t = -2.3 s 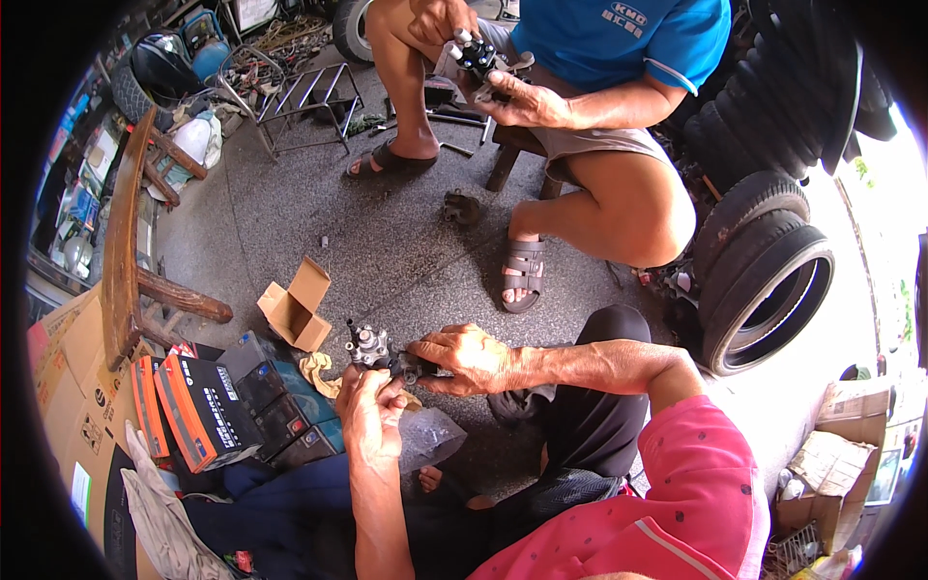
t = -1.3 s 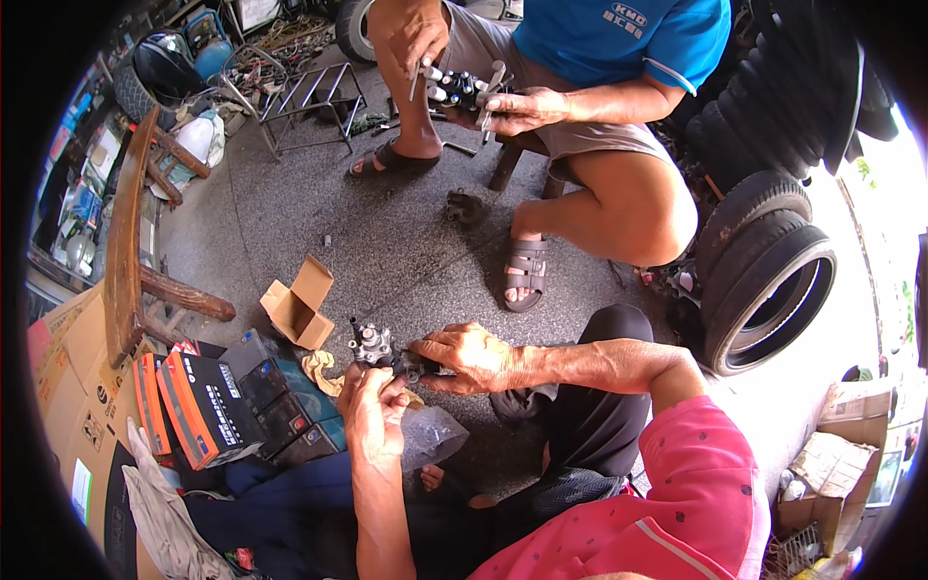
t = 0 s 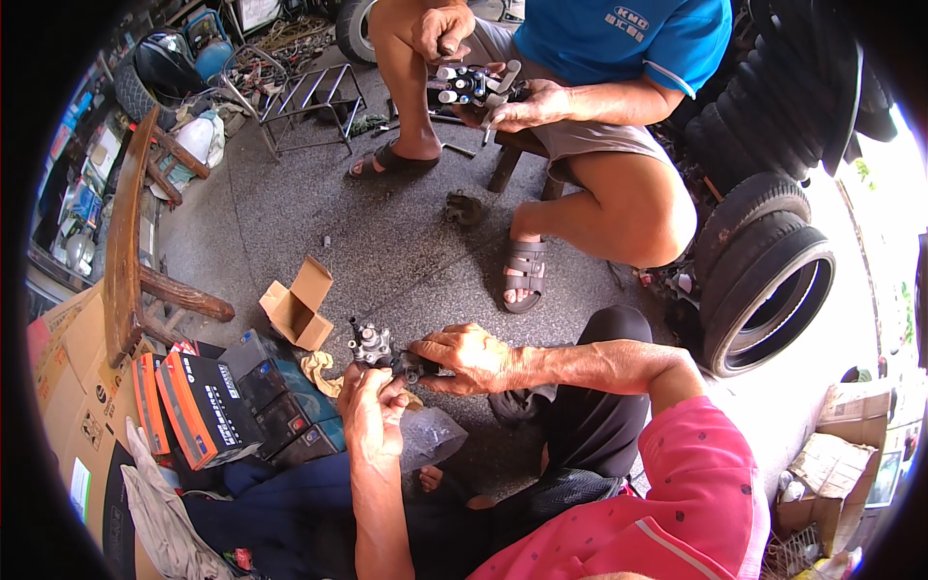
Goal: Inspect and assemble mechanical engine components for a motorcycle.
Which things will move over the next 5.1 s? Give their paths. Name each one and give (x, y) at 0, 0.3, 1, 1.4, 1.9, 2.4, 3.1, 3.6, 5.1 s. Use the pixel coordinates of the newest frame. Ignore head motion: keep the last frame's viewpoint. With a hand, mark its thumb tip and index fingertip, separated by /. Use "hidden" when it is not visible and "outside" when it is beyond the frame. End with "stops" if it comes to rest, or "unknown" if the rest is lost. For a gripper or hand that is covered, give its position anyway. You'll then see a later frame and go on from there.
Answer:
small silver and black carburetor: (380, 349) (380, 349) (381, 349) (380, 350) (389, 339) (391, 339) (399, 351) (387, 339) (398, 337)
right hand: (431, 386)/(413, 346) (431, 386)/(413, 347) (431, 386)/(415, 348) (431, 387)/(413, 347) (452, 290)/(425, 243) (517, 269)/(491, 228) (525, 228)/(500, 197) (508, 246)/(481, 221) (513, 170)/(491, 156)

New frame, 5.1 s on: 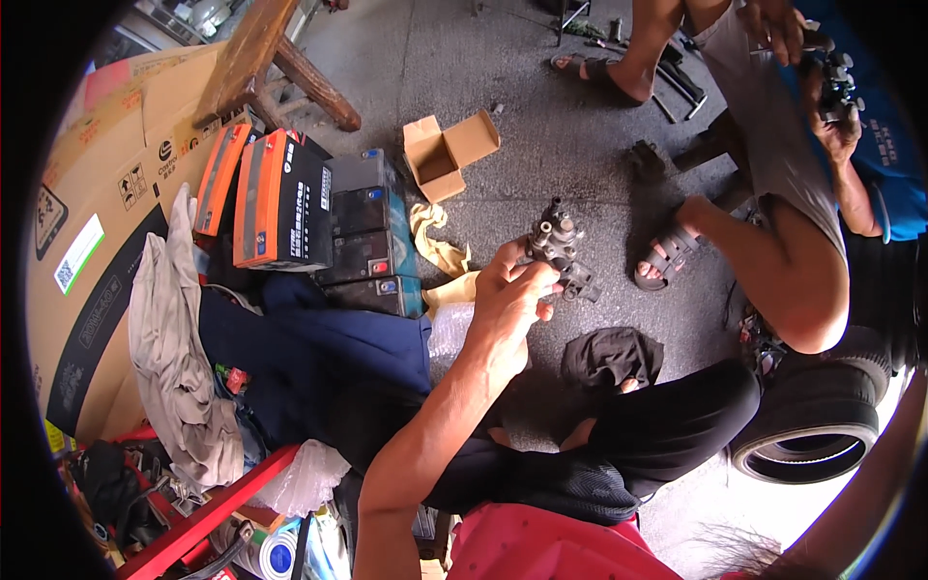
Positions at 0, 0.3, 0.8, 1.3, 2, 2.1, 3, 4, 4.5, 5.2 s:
small silver and black carburetor: (560, 248) (536, 246) (536, 243) (523, 235) (523, 240) (523, 240) (519, 241) (518, 248) stops
left hand: (554, 267)/(548, 245) (539, 272)/(526, 261) (529, 264)/(522, 250) (510, 255)/(500, 240) (516, 263)/(508, 247) (516, 263)/(508, 248) (509, 263)/(501, 251) (512, 266)/(507, 256) stops
right hand: (757, 182)/(747, 154) (808, 215)/(803, 182) (651, 249)/(665, 218) (568, 304)/(574, 250) (556, 301)/(563, 256) (554, 301)/(562, 258) (552, 303)/(559, 261) (545, 309)/(554, 269) stops

